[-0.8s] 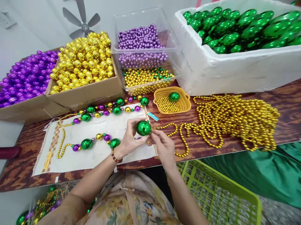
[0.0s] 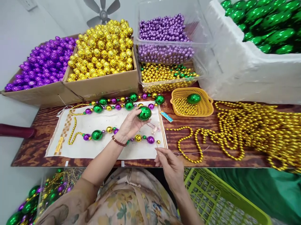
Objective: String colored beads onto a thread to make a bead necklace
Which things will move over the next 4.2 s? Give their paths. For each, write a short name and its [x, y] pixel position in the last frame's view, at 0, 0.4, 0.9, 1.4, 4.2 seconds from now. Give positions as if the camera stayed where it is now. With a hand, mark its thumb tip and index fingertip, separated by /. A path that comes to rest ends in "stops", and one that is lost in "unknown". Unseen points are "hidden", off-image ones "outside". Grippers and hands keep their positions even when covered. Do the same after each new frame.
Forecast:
large green bead: [144, 113] [143, 112] [149, 119] [159, 135] [174, 142]
long needle with thread: [156, 144] [155, 144] [154, 136] [163, 144] [172, 133]
left hand: [142, 109]/[144, 108] [141, 108]/[144, 105] [149, 122]/[152, 110] [162, 140]/[162, 124] [197, 26]/[192, 32]
right hand: [158, 152]/[154, 150] [158, 152]/[154, 151] [157, 145]/[153, 145] [160, 144]/[158, 146] [176, 147]/[171, 154]

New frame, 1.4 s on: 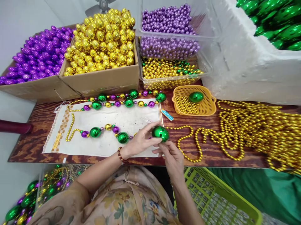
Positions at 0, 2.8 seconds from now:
large green bead: [160, 134] [174, 141]
long needle with thread: [163, 143] [173, 132]
left hand: [162, 140]/[163, 123] [207, 16]/[200, 23]
right hand: [160, 143]/[158, 144] [176, 146]/[170, 153]

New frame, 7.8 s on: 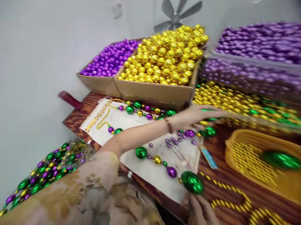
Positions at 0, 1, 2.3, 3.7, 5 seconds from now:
large green bead: [192, 182] [188, 178] [186, 177] [183, 178] [188, 184]
long needle with thread: hidden [192, 168] hidden [183, 186] [189, 171]
handful of small green and gold beads: [209, 116] [166, 138] stops
small lilac bead: hidden hidden hidden [173, 142] [189, 172]
left hand: [199, 104]/[192, 109] [164, 134]/[174, 133] [151, 146]/[154, 144] [174, 141]/[177, 143] [169, 140]/[173, 138]

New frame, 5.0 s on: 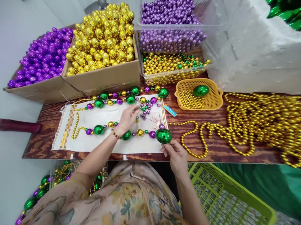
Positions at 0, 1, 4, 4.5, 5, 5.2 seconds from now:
large green bead: [164, 136] [163, 128] [150, 132] stops
long needle with thread: [162, 126] [167, 108] hidden hidden hidden [177, 117]
small lilac bead: [162, 127] hidden [147, 126] stops
medium gold bead: hidden hidden hidden hidden [97, 76] [126, 91]
left hand: [141, 112]/[143, 109] [169, 111]/[168, 114] [86, 71]/[88, 69] [74, 57]/[71, 57] [91, 73]/[96, 69] [121, 87]/[124, 81]
right hand: [164, 143]/[164, 145] [159, 137]/[159, 140] unknown

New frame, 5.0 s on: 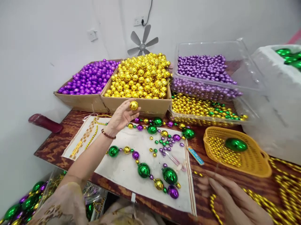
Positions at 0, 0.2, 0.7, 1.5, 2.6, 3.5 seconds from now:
long needle with thread: hidden [213, 176] [192, 179] [185, 170] [197, 170] [186, 167]
medium gold bead: [134, 106] [157, 127] [177, 136] [184, 145] [197, 177] [188, 178]
left hand: [131, 103]/[134, 100] [155, 123]/[157, 117] [173, 132]/[176, 131] [184, 144]/[185, 138] [155, 152]/[155, 152] [170, 141]/[173, 140]

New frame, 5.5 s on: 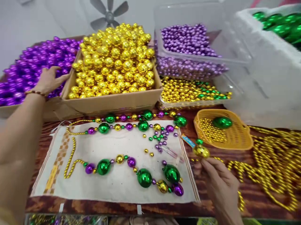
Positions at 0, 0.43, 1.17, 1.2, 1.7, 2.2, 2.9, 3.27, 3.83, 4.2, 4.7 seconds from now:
long needle with thread: [198, 137] [194, 132] [194, 137] [194, 137] [193, 140] [188, 152] [187, 157] [182, 158] [180, 154] [182, 153] [191, 146]
medium gold bead: [201, 152] [199, 150] [199, 156] [199, 156] [199, 161] [195, 171] [199, 178] [196, 179] [193, 177] [190, 169] [197, 175]
small green bead: [199, 142] [196, 140] [196, 145] [196, 145] [196, 149] [190, 159] [191, 164] [187, 166] [185, 164] [184, 157] [194, 166]
medium purple bead: hidden hidden [29, 64] [39, 71] [131, 137] [150, 141] [181, 151] [176, 141] [181, 146] [191, 155] [199, 163]
medium purple bead: hidden hidden [48, 76] [52, 79] [93, 116] [123, 143] stops

